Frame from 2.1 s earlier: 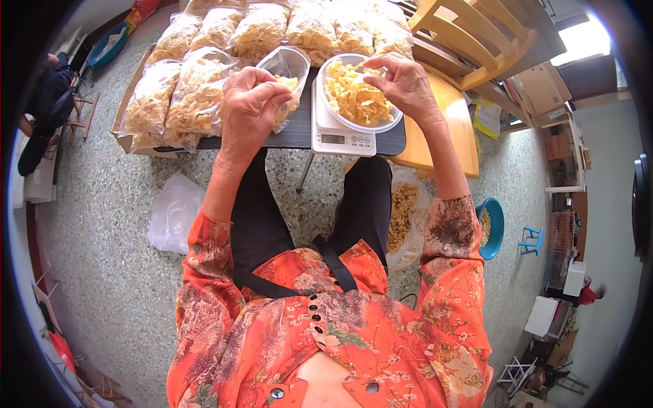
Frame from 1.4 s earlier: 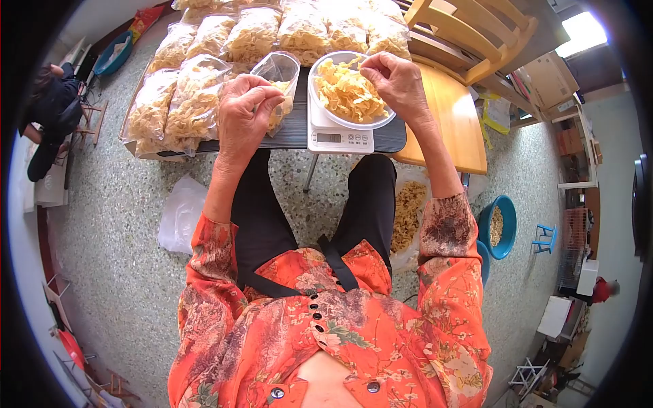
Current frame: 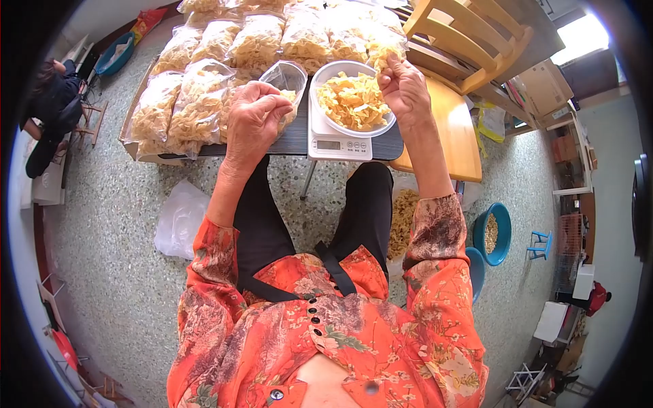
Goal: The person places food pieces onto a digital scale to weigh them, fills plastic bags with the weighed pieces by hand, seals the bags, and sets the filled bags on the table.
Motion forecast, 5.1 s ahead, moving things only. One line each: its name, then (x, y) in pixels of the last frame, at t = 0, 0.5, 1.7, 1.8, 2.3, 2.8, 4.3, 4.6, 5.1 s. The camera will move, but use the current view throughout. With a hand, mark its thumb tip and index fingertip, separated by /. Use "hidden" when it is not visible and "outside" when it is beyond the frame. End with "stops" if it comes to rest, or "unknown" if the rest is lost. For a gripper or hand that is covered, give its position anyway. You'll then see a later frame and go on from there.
clear plastic bag of dried food pieces: (287, 94) (276, 98) (276, 101) (277, 101) (282, 100) (289, 99) (281, 103) (286, 107) (275, 105)
bunch of yellow dried food pieces: (382, 61) (284, 75) hidden hidden hidden hidden hidden hidden hidden
bunch of yellow dried food pieces: hidden hidden hidden hidden (362, 84) (366, 73) (288, 80) hidden hidden
right hand: (388, 52)/(389, 54) (293, 69)/(295, 69) (380, 87)/(381, 75) (369, 94)/(374, 79) (369, 89)/(370, 80) (373, 74)/(377, 68) (292, 73)/(300, 71) (285, 95)/(282, 94) (365, 98)/(370, 87)

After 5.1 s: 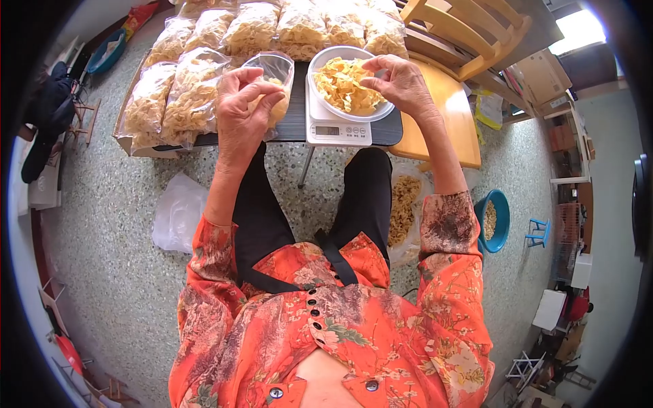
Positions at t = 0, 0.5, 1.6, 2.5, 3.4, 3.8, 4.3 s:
clear plastic bag of dried food pieces: (272, 90) (279, 91) (285, 90) (285, 87) (292, 88) (289, 90) (261, 97)
bunch of yellow dried food pieces: hidden (361, 74) (282, 76) hidden hidden hidden hidden
bunch of yellow dried food pieces: hidden hidden hidden hidden (390, 62) (302, 54) hidden
left hand: (281, 98)/(279, 89) (287, 98)/(285, 90) (299, 103)/(297, 93) (288, 93)/(286, 84) (297, 98)/(297, 90) (297, 101)/(296, 91) (262, 83)/(262, 75)
right hand: (365, 82)/(369, 71) (369, 79)/(369, 75) (297, 76)/(296, 76) (369, 98)/(363, 80) (395, 59)/(391, 58) (306, 54)/(316, 55) (280, 74)/(269, 62)

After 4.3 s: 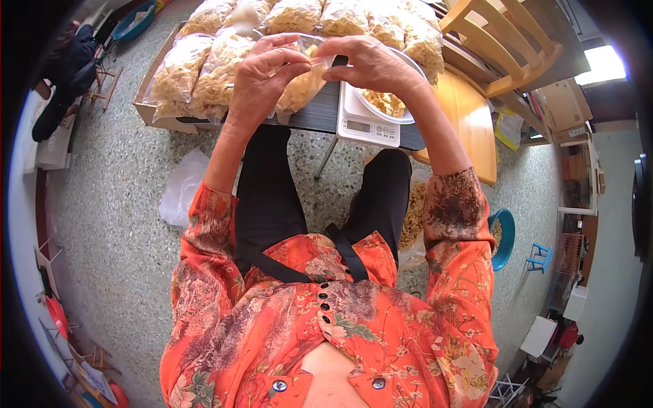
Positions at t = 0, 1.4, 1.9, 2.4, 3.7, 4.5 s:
clear plastic bag of dried food pieces: (302, 82) (328, 79) (328, 78) (333, 79) (327, 77) (333, 77)
bunch of yellow dried food pieces: hidden (378, 66) (387, 65) (402, 43) hidden hidden
bunch of yellow dried food pieces: hidden hidden hidden hidden (388, 74) (398, 49)
left hand: (305, 68)/(307, 60) (316, 86)/(318, 81) (316, 86)/(317, 81) (327, 87)/(327, 81) (324, 88)/(324, 82) (330, 91)/(332, 85)
right hand: (324, 62)/(314, 49) (373, 71)/(377, 56) (395, 72)/(397, 62) (412, 51)/(406, 48) (383, 79)/(398, 70) (393, 52)/(394, 46)

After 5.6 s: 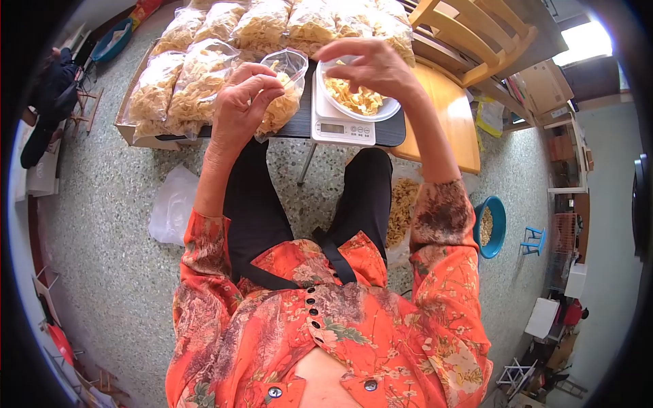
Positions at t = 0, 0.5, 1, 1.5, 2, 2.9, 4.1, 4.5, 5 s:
clear plastic bag of dried food pieces: (283, 92) (294, 84) (296, 84) (299, 80) (290, 89) (288, 91) (293, 87) stops
bunch of yellow dried food pieces: hidden hidden (360, 74) (387, 53) (291, 72) hidden hidden hidden hidden
bunch of yellow dried food pieces: hidden hidden hidden hidden hidden hidden hidden (352, 84) (366, 71)
left hand: (280, 90)/(278, 85) (294, 87)/(293, 81) (292, 92)/(292, 86) (298, 94)/(298, 88) (294, 98)/(292, 91) (290, 99)/(289, 92) (287, 94)/(286, 88) stops
right hand: (328, 76)/(319, 61) (348, 97)/(353, 73) (363, 77)/(364, 73) (386, 55)/(387, 53) (298, 62)/(304, 60) (304, 88)/(293, 89) (357, 90)/(357, 80) (354, 90)/(353, 80) (366, 73)/(368, 66)

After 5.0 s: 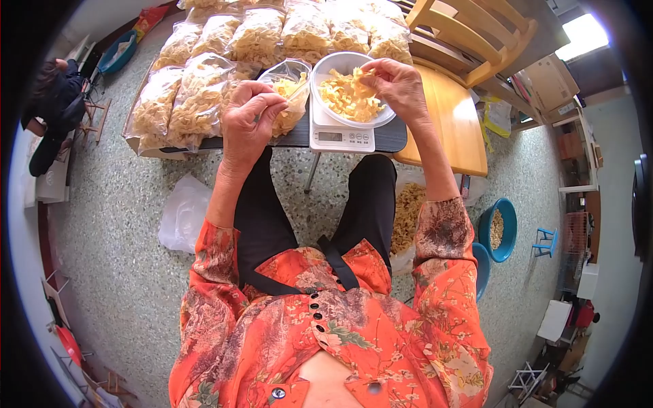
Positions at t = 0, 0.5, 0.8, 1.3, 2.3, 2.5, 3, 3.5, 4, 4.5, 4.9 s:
clear plastic bag of dried food pieces: (289, 96) (289, 95) (285, 102) (280, 100) (284, 98) (285, 98) (287, 96) (275, 105) (274, 99) stops
bunch of yellow dried food pieces: (361, 78) (363, 50) (283, 88) hidden hidden hidden hidden hidden hidden hidden hidden
bunch of yellow dried food pieces: hidden hidden hidden hidden hidden (328, 95) (365, 54) (270, 89) hidden hidden hidden
right hand: (361, 79)/(362, 71) (371, 41)/(372, 39) (284, 81)/(281, 69) (299, 103)/(279, 100) (327, 98)/(328, 88) (332, 95)/(330, 87) (376, 57)/(375, 53) (291, 99)/(276, 98) (299, 80)/(280, 77) (337, 110)/(325, 96) (336, 101)/(331, 99)

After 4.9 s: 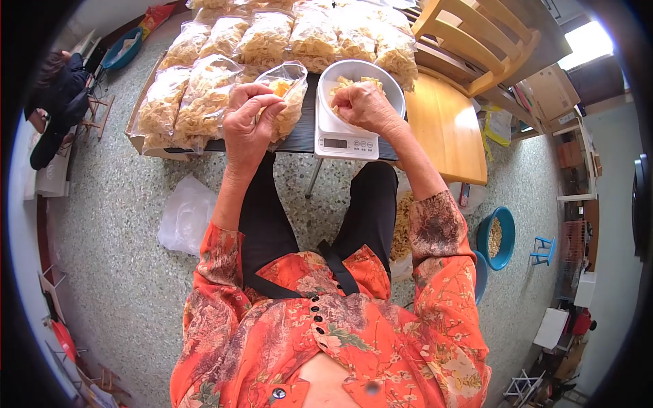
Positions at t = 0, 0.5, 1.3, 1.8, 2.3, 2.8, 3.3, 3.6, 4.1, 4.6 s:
clear plastic bag of dried food pieces: (285, 100) (282, 99) (296, 98) (280, 108) (275, 114) (277, 110) (260, 166) (263, 135) (267, 101) (278, 97)
bunch of yellow dried food pieces: hidden (344, 100) (371, 68) (283, 95) hidden hidden hidden hidden hidden hidden
left hand: (282, 106)/(279, 100) (280, 105)/(279, 99) (296, 106)/(295, 99) (280, 118)/(276, 111) (274, 115)/(272, 110) (281, 123)/(277, 117) (290, 191)/(291, 174) (270, 155)/(268, 141) (263, 96)/(257, 92) (276, 97)/(272, 92)
right hand: (341, 108)/(337, 106) (345, 109)/(341, 94) (378, 63)/(374, 62) (285, 98)/(285, 88) (291, 109)/(286, 108) (296, 143)/(281, 122) (304, 199)/(290, 185) (293, 175)/(278, 162) (310, 107)/(308, 81) (371, 115)/(366, 92)

